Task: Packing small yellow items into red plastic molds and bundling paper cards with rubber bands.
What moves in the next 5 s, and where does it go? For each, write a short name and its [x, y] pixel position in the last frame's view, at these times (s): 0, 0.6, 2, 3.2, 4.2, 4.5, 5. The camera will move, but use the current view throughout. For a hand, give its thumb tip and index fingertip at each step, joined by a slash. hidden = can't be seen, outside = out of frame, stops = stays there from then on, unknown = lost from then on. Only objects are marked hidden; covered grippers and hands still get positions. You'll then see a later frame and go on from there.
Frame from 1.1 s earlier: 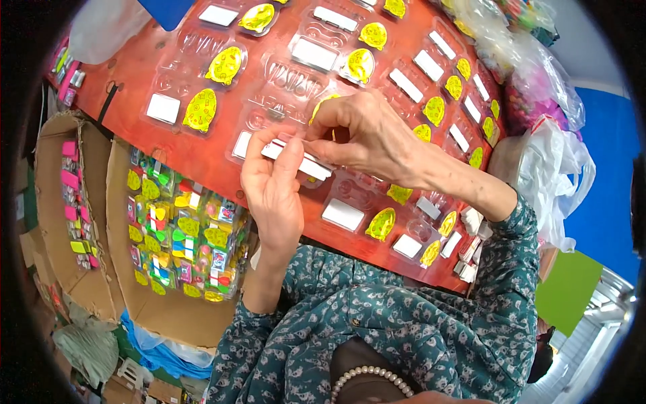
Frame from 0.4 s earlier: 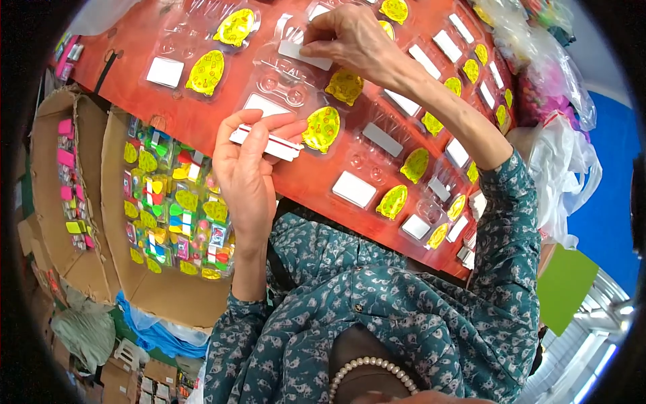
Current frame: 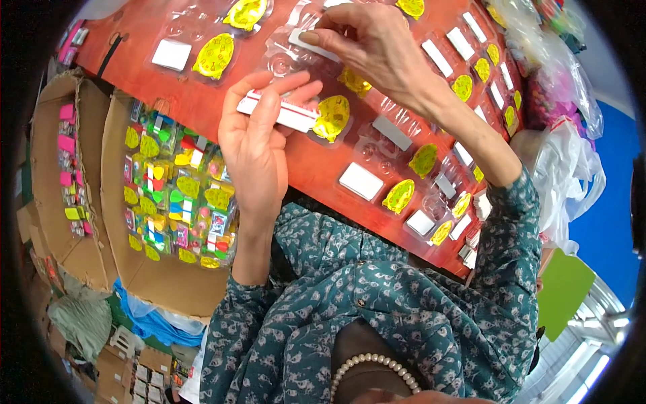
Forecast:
stack of white paper cards: [278, 111] [253, 116] [191, 97] [191, 104] [211, 88] [209, 82] [214, 80]
left hand: [267, 88]/[271, 71] [256, 100]/[253, 83] [171, 88]/[180, 82] [171, 92]/[175, 82] [192, 71]/[202, 69] [188, 66]/[200, 59] [194, 59]/[204, 49]
right hand: [318, 44]/[325, 42] [292, 113]/[288, 103] outside [192, 86]/[186, 80] outside outside outside

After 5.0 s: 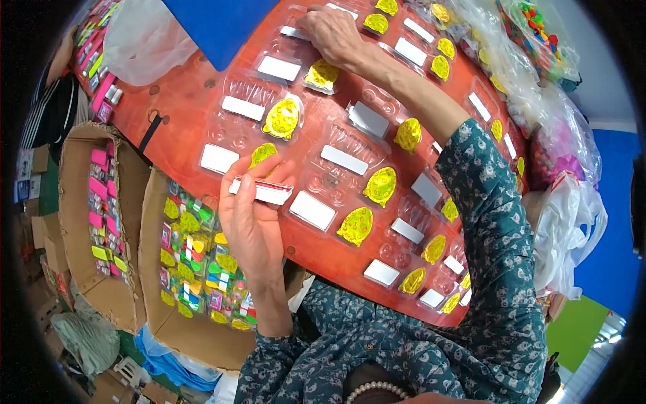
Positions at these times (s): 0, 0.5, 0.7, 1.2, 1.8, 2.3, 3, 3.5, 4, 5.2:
stack of white paper cards: [261, 192] [263, 179] [262, 184] [268, 178] [263, 182] [277, 173] [333, 192] [328, 225] [323, 257] [361, 245]
narrow white paper card: hidden hidden hidden [262, 158] outside outside [345, 11] [345, 11] [345, 11] hidden
left hand: [243, 174]/[248, 158] [246, 161]/[248, 144] [251, 168]/[250, 153] [248, 163]/[247, 149] [248, 163]/[250, 154] [260, 156]/[263, 146] [336, 183]/[338, 174] [386, 196]/[382, 185] [327, 258]/[334, 237] [374, 246]/[369, 236]
right hand: [309, 27]/[311, 28] [277, 164]/[268, 157] [279, 170]/[280, 163] [285, 143]/[287, 139] outside outside [362, 211]/[363, 196] [396, 204]/[387, 192] [352, 267]/[313, 232] [381, 259]/[382, 244]

